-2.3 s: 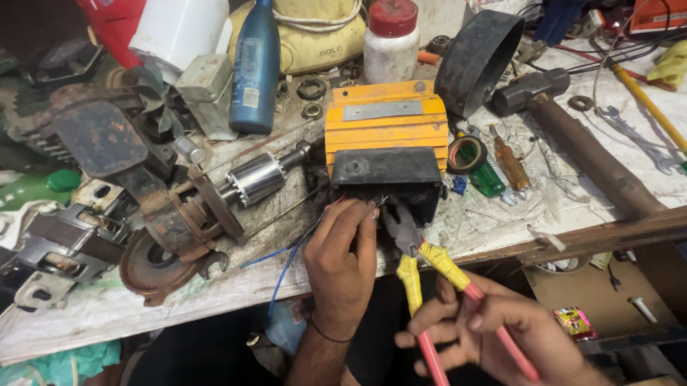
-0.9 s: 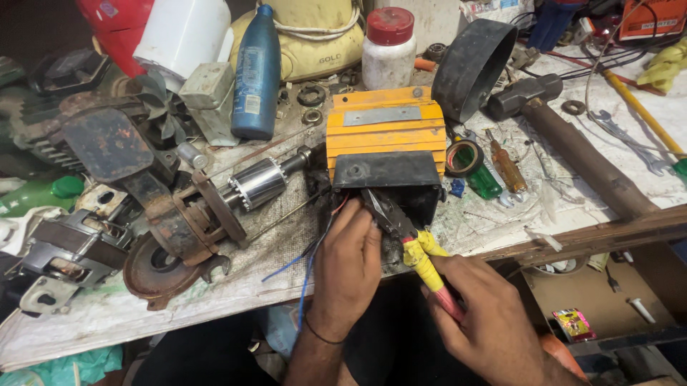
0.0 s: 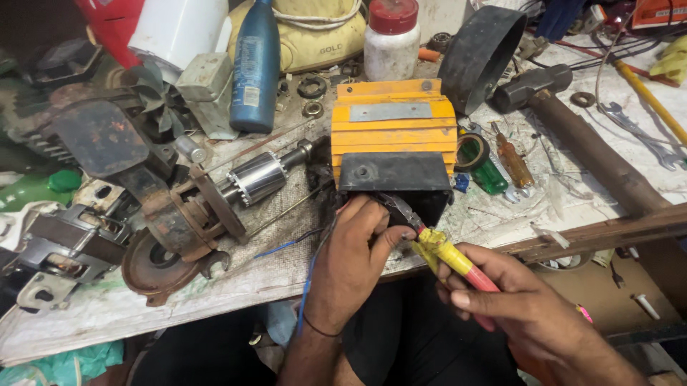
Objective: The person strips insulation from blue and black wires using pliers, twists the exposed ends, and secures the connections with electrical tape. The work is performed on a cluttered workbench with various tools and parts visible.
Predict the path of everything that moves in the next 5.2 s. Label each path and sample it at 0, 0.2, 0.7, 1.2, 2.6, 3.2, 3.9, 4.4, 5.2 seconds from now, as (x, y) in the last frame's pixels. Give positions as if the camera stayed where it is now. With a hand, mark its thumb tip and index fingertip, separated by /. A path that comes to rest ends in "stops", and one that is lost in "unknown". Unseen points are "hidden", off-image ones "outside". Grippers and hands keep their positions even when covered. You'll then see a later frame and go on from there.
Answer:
blue and black wires: (320, 243) (321, 244) (316, 248) (306, 246) (307, 240) (315, 242) (315, 246) (325, 245) (317, 244)
left hand: (415, 234)/(379, 232) (413, 236)/(375, 238) (407, 234)/(369, 205) (378, 217)/(380, 206) (408, 220)/(379, 238) (379, 220)/(379, 204) (387, 215)/(384, 208) (423, 244)/(395, 213) (415, 234)/(390, 226)
right hand: (455, 299)/(444, 282) (454, 298)/(444, 281) (450, 295)/(442, 281) (455, 298)/(436, 269) (443, 294)/(442, 278) (452, 293)/(433, 270) (452, 302)/(438, 273) (450, 300)/(449, 263) (453, 299)/(441, 277)

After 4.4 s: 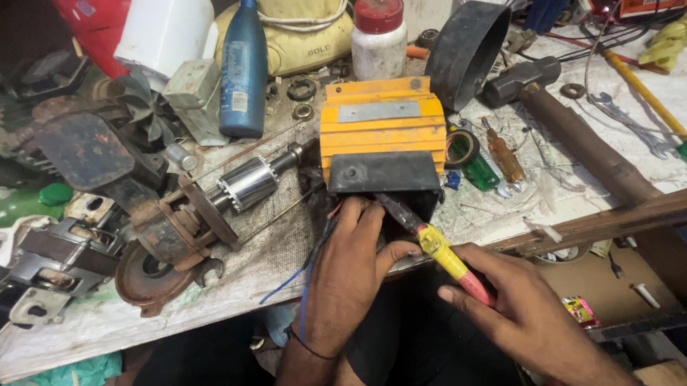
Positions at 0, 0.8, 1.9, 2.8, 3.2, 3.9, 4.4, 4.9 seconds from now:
pliers with red and yellow handles: (436, 246) (434, 251) (438, 250) (456, 249) (563, 201) (522, 151) stops
left hand: (413, 244)/(385, 214) (406, 234)/(381, 226) (418, 235)/(371, 236) (418, 223)/(392, 219) (408, 229)/(393, 196) (385, 220)/(380, 200) (381, 222)/(368, 205) (384, 224)/(377, 211)
right hand: (445, 299)/(443, 261) (448, 298)/(435, 275) (455, 295)/(444, 285) (484, 305)/(467, 272) (570, 258)/(566, 228) (418, 226)/(411, 202) (405, 213)/(398, 212) (395, 217)/(387, 218)

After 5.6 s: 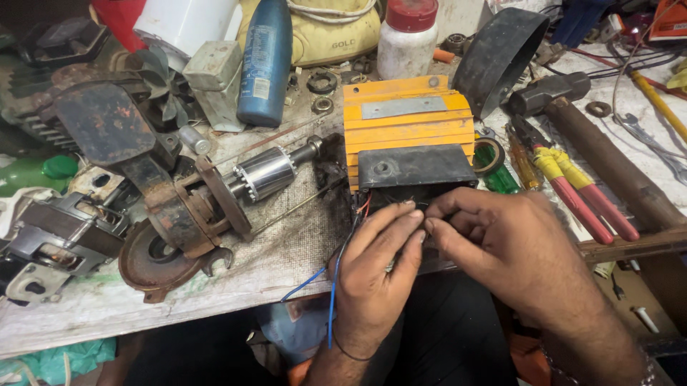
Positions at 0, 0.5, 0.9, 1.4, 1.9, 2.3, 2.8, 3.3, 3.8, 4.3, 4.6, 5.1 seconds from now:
blue and black wires: (339, 254) (340, 251) (340, 253) (341, 255) (326, 252) (320, 246) (327, 250) (330, 252) (344, 248) (347, 248) (346, 248) (339, 250)
left hand: (419, 237)/(415, 217) (412, 229)/(410, 218) (412, 232)/(410, 217) (405, 231)/(398, 221) (392, 228)/(392, 227) (406, 231)/(396, 220) (403, 231)/(399, 217) (401, 234)/(393, 223) (400, 234)/(402, 224) (387, 233)/(398, 244) (389, 232)/(398, 244) (395, 231)/(386, 220)
right hand: (436, 231)/(442, 224) (422, 237)/(434, 218) (431, 243)/(432, 218) (416, 241)/(420, 217) (415, 241)/(417, 217) (423, 238)/(419, 219) (417, 240)/(422, 222) (413, 239)/(418, 218) (422, 239)/(421, 215) (412, 250)/(412, 230) (410, 252)/(405, 226) (413, 230)/(410, 221)

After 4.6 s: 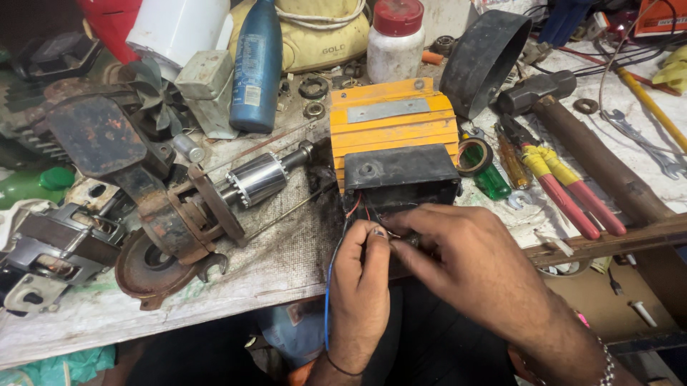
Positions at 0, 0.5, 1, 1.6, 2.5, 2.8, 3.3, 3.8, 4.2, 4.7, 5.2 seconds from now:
blue and black wires: (336, 250) (329, 252) (328, 251) (326, 255) (331, 251) (331, 253) (322, 252) (338, 251) (337, 250) (334, 250) (339, 254)
left hand: (378, 233)/(388, 244) (383, 231)/(374, 221) (388, 230)/(388, 216) (380, 235)/(377, 227) (385, 233)/(385, 215) (381, 229)/(376, 223) (374, 233)/(371, 241) (371, 230)/(381, 243) (381, 230)/(390, 248) (380, 227)/(383, 235) (387, 229)/(385, 218)
right hand: (398, 252)/(392, 226) (400, 230)/(398, 221) (401, 232)/(407, 218) (402, 241)/(404, 231) (404, 239)/(409, 229) (404, 240)/(409, 231) (395, 246)/(404, 239) (392, 263)/(397, 230) (397, 240)/(391, 226) (397, 233)/(388, 236) (402, 223)/(397, 236)

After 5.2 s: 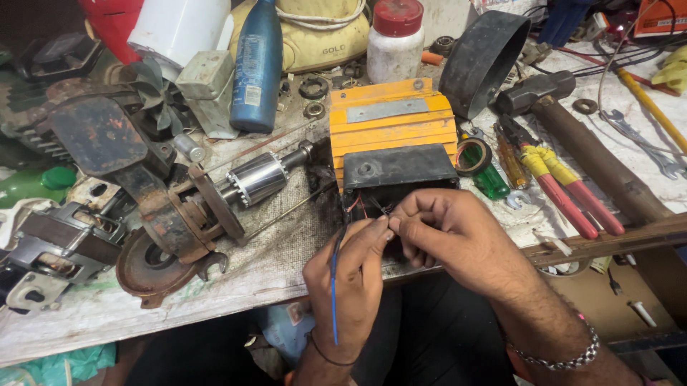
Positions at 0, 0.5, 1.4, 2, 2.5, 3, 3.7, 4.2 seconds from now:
pliers with red and yellow handles: (545, 165) (545, 165) (539, 165) (548, 155) (567, 147) (466, 319) (446, 294) (460, 295)
left hand: (383, 229)/(382, 218) (374, 228)/(378, 228) (379, 228)/(387, 243) (382, 229)/(386, 235) (381, 229)/(388, 239) (387, 230)/(389, 235) (384, 239)/(382, 239) (380, 241)/(375, 232)
right hand: (399, 223)/(395, 236) (395, 238)/(390, 232) (539, 187)/(560, 177) (530, 184)/(573, 137) (556, 161)/(584, 137) (484, 378)/(479, 339) (459, 343)/(449, 317) (484, 342)/(468, 303)

